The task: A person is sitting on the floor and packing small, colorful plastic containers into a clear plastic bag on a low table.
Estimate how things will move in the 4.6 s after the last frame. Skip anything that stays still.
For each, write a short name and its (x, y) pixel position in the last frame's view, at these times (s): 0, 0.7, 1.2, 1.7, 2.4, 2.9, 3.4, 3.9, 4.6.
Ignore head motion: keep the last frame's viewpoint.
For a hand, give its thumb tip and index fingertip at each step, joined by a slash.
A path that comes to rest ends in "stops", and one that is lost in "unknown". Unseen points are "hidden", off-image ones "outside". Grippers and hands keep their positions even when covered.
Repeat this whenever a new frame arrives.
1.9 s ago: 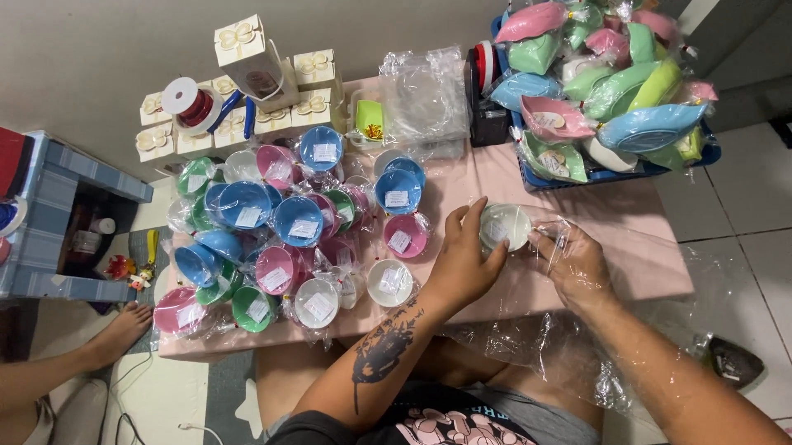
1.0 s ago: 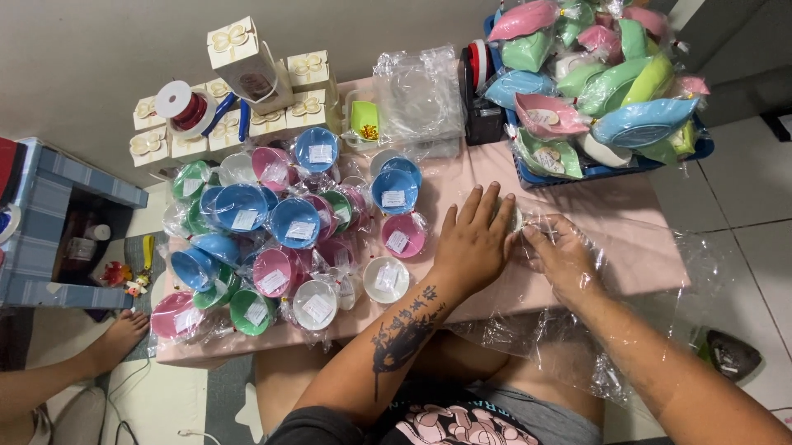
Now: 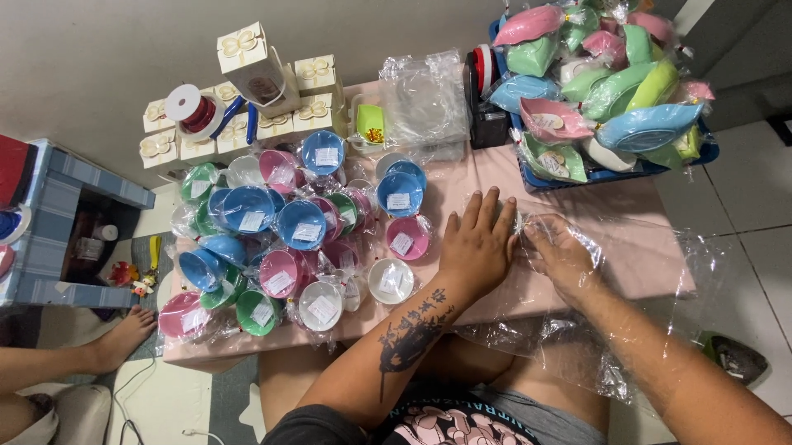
wrapped white bowl: (390, 281) (390, 281) (389, 279) (392, 286) (450, 346) (416, 322) (681, 335) (685, 321) (530, 271)
large clear plastic bag: (582, 303) (575, 292) (558, 297) (558, 297) (558, 297) (558, 297) (558, 297) (558, 297) (575, 303)
left hand: (514, 236)/(509, 200) (477, 273)/(484, 239) (396, 320)/(409, 296) (390, 315)/(401, 321) (415, 380)/(419, 375) (406, 337)/(402, 298) (435, 315)/(440, 288) (444, 309)/(445, 282) (442, 304)/(442, 270)
right hand: (528, 225)/(529, 224) (541, 227)/(541, 215) (622, 283)/(608, 265) unknown

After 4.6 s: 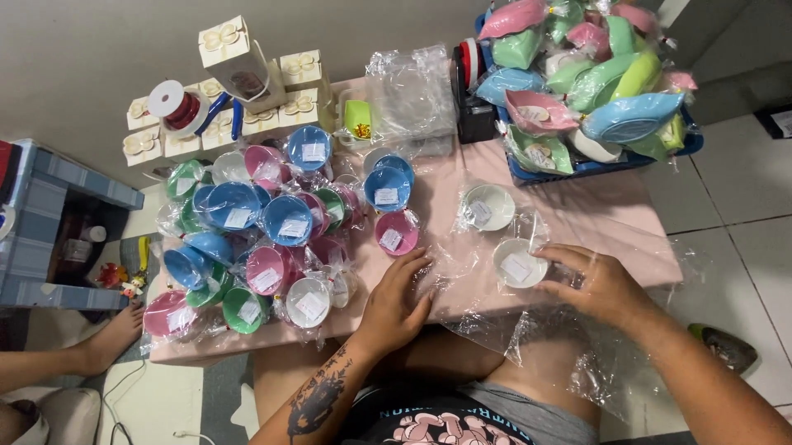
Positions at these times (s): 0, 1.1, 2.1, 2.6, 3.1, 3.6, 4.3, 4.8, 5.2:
wrapped white bowl: (520, 262) (470, 255) (456, 251) stops
wrapped pink bowl: (396, 234) (396, 234) (396, 234) (398, 227) (398, 229) (406, 266) (454, 305) (502, 371) (752, 329)
left hand: (431, 294)/(430, 260) (442, 302)/(430, 253) (440, 270)/(422, 258) (386, 268)/(400, 235) (389, 267)/(401, 265) (387, 295)/(388, 295) (424, 327)/(417, 325) (458, 368)/(456, 365) (434, 294)/(439, 270)
right hand: (543, 291)/(539, 255) (497, 271)/(488, 261) (494, 275)/(486, 250) (581, 301)/(567, 265) (691, 306)/(676, 291) (732, 318)/(717, 303) (665, 282)/(674, 242) (522, 376)/(508, 325) (773, 341)/(775, 315)

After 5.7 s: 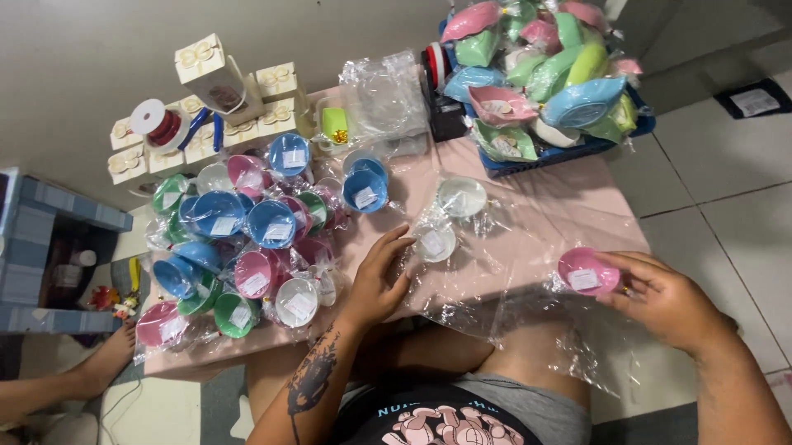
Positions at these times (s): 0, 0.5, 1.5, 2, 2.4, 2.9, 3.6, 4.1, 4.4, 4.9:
wrapped pink bowl: (588, 272) (490, 260) (442, 248) (428, 242) (426, 240) (432, 241) (434, 247) stops
left hand: (413, 270)/(415, 238) (411, 268)/(416, 241) (416, 273)/(416, 241) (417, 272)/(417, 240) (416, 273)/(417, 239) (415, 275)/(417, 242) (412, 273)/(414, 238) (397, 257)/(396, 233) (378, 208)/(356, 183) (350, 203)/(364, 180)
right hand: (604, 300)/(597, 257) (510, 284)/(503, 250) (458, 269)/(465, 255) (459, 261)/(443, 246) (456, 262)/(427, 241) (455, 284)/(449, 261) (472, 279)/(446, 244) (638, 267)/(613, 264) (714, 271)/(687, 260) (739, 276)/(710, 267)

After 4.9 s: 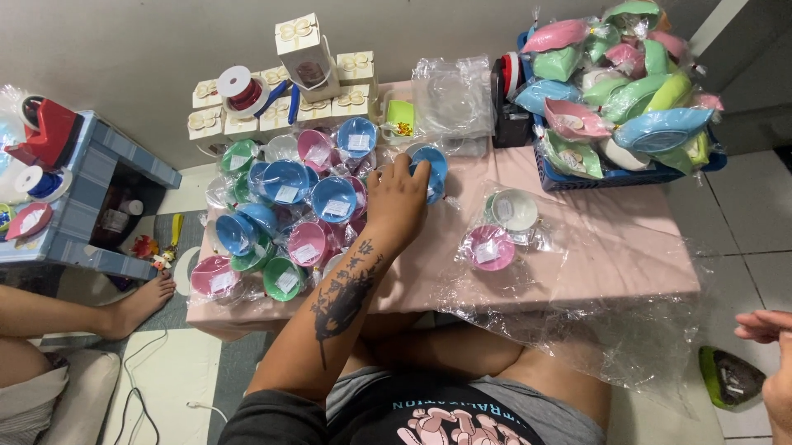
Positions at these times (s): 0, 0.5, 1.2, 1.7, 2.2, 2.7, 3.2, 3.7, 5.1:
wrapped pink bowl: (489, 247) (489, 247) (489, 247) (489, 247) (489, 247) (489, 247) (489, 247) (489, 247) (477, 237)
wrapped blue bowl: (428, 174) (489, 235) (583, 279) outside (612, 302) (531, 301) (491, 288) (465, 278) (463, 275)
left hand: (405, 195)/(422, 174) (495, 253)/(486, 216) (500, 295)/(485, 245) (457, 284)/(453, 253) (446, 274)/(444, 241) (452, 279)/(451, 242) (455, 288)/(454, 241) (457, 287)/(453, 237) (456, 283)/(452, 235)
right hand: (791, 330)/(759, 316) (634, 317)/(628, 306) (636, 299)/(638, 298) outside (654, 317)/(647, 309) (569, 300)/(553, 293) (537, 315)/(520, 290) (516, 324)/(490, 300) (493, 269)/(474, 252)

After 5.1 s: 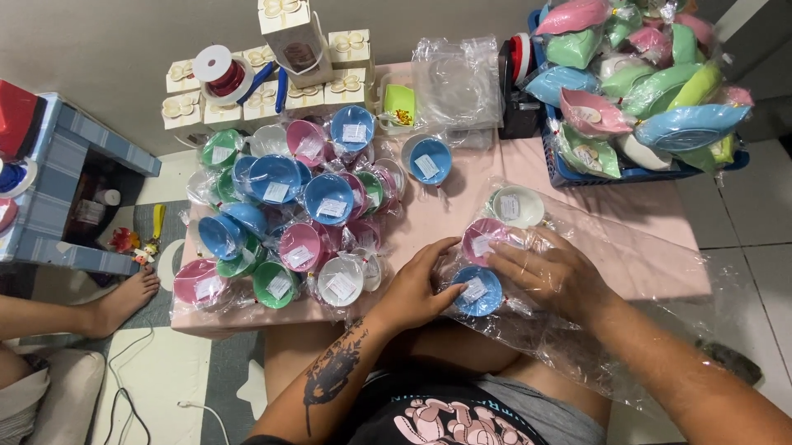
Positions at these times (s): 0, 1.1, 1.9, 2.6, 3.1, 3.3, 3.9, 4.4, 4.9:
wrapped pink bowl: (486, 242) (513, 250) (513, 246) (500, 244) (497, 242) (493, 242) stops
wrapped blue bowl: (476, 290) (498, 300) (486, 295) (487, 301) stops
wrapped blue bowl: (429, 161) (429, 161) (429, 161) (429, 161) (429, 161) (429, 161) (438, 159) (449, 161) (544, 295)
large clear plastic bag: (582, 303) (602, 307) (601, 305) (607, 301) (604, 298) (597, 297) (582, 290) stops
left hand: (462, 290)/(458, 238) (504, 248)/(476, 237) (504, 246)/(481, 232) (496, 243)/(483, 237) (488, 245)/(472, 211) (479, 239)/(459, 206) (421, 159)/(422, 137) (417, 159)/(428, 160) (512, 285)/(508, 269)
right hand: (503, 275)/(484, 259) (540, 325)/(524, 286) (531, 303)/(535, 295) (556, 212)/(519, 218) (522, 269)/(496, 246) (528, 271)/(500, 244) (657, 310)/(634, 288) (777, 315)/(760, 295) (579, 342)/(596, 316)

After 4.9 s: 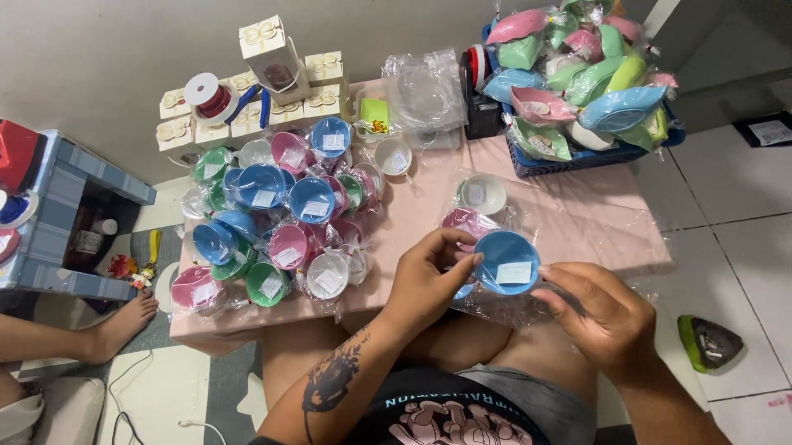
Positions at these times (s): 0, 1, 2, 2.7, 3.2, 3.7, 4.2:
wrapped blue bowl: (506, 262) (622, 296) (484, 272) (444, 269) (443, 269) stops
large clear plastic bag: (551, 262) (543, 270) (551, 272) (551, 275) (556, 279) stops
left hand: (477, 255)/(474, 243) (450, 314)/(438, 256) (453, 307)/(434, 244) (453, 309)/(437, 240) (451, 303)/(437, 239) (431, 273)/(434, 234) (426, 277)/(433, 239)
right hand: (539, 299)/(550, 273) (661, 309)/(659, 303) (510, 277)/(515, 270) (476, 278)/(473, 268) (466, 284)/(455, 271) (466, 292)/(466, 270) (460, 286)/(464, 249)

